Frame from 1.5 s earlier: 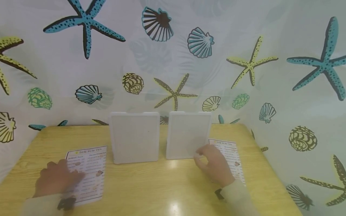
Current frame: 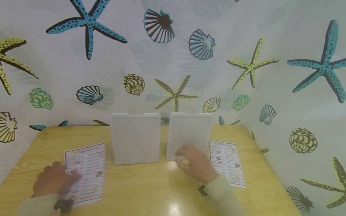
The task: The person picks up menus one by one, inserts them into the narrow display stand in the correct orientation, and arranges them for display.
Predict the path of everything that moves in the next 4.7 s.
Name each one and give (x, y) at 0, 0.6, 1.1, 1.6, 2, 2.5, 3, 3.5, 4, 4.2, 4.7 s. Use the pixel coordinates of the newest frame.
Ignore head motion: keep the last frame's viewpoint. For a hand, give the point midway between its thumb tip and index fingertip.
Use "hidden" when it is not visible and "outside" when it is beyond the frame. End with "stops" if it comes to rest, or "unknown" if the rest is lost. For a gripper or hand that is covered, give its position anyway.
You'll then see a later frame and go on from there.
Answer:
Dim Sum Inn paper menu: (84, 173) (86, 169) (87, 151) (75, 142) (83, 144) (97, 147) (116, 153) (128, 157) (132, 159) (134, 160) (139, 152)
left hand: (73, 169) (69, 160) (67, 143) (58, 137) (66, 137) (80, 137) (99, 140) (109, 144) (112, 145) (115, 145) (116, 145)
right hand: (166, 152) (165, 153) (158, 153) (156, 152) (155, 153) (156, 153) (155, 153) (152, 153) (147, 150) (148, 149) (152, 147)

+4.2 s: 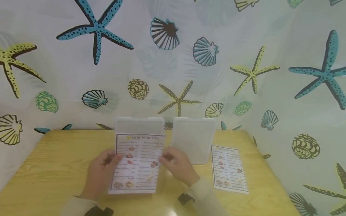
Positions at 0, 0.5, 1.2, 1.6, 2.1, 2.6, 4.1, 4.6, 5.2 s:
Dim Sum Inn paper menu: (138, 163) (142, 155) (145, 155) (146, 159) (149, 156) (147, 154) (149, 154) (152, 148) (156, 144)
left hand: (119, 149) (120, 148) (121, 151) (123, 151) (126, 154) (124, 153) (126, 153) (124, 153) (113, 145)
right hand: (152, 153) (155, 150) (157, 149) (157, 149) (159, 148) (158, 150) (159, 147) (162, 145) (165, 142)

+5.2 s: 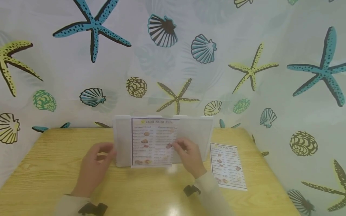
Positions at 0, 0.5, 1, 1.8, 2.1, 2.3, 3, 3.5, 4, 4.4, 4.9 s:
Dim Sum Inn paper menu: (154, 142) (156, 140) (159, 139) (162, 137) (170, 130) (179, 124) (194, 112) (192, 101) (186, 95) (183, 97) (182, 96)
right hand: (163, 141) (164, 139) (166, 138) (169, 136) (176, 132) (184, 130) (195, 121) (196, 105) (191, 98) (188, 99) (187, 100)

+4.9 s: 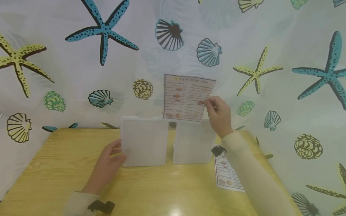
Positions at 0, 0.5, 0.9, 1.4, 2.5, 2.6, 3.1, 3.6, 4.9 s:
Dim Sum Inn paper menu: (187, 98) (182, 99) (183, 96) (179, 96) (177, 95) (177, 96) (174, 95) (170, 94) (163, 94)
left hand: (120, 143) (120, 142) (120, 143) (120, 142) (120, 143) (120, 143) (120, 143) (120, 142) (117, 131)
right hand: (192, 102) (188, 102) (188, 101) (185, 99) (184, 99) (184, 99) (181, 98) (178, 98) (171, 97)

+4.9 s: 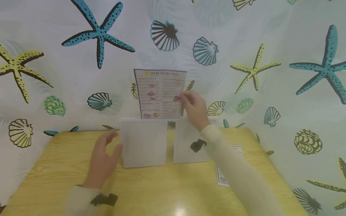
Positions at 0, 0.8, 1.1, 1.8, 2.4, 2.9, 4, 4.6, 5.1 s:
Dim Sum Inn paper menu: (161, 95) (154, 97) (153, 95) (150, 98) (151, 102) (147, 115) (145, 97) (143, 95) (142, 95)
left hand: (116, 133) (127, 105) (130, 106) (127, 107) (128, 107) (125, 108) (124, 93) (123, 91) (121, 91)
right hand: (169, 98) (165, 99) (165, 98) (162, 104) (161, 104) (161, 108) (159, 111) stops

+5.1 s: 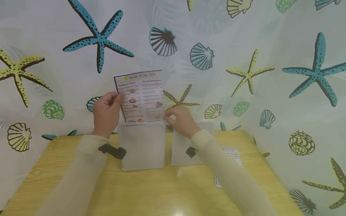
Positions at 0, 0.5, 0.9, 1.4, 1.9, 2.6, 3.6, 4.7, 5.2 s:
Dim Sum Inn paper menu: (141, 98) (142, 101) (143, 105) (146, 111) (143, 113) (144, 122) (144, 128) (144, 134) (144, 136)
left hand: (120, 95) (119, 95) (122, 98) (125, 103) (122, 106) (119, 106) (120, 112) stops
right hand: (156, 116) (155, 117) (155, 108) (158, 102) (156, 104) (154, 108) (155, 108) (153, 110) (153, 112)

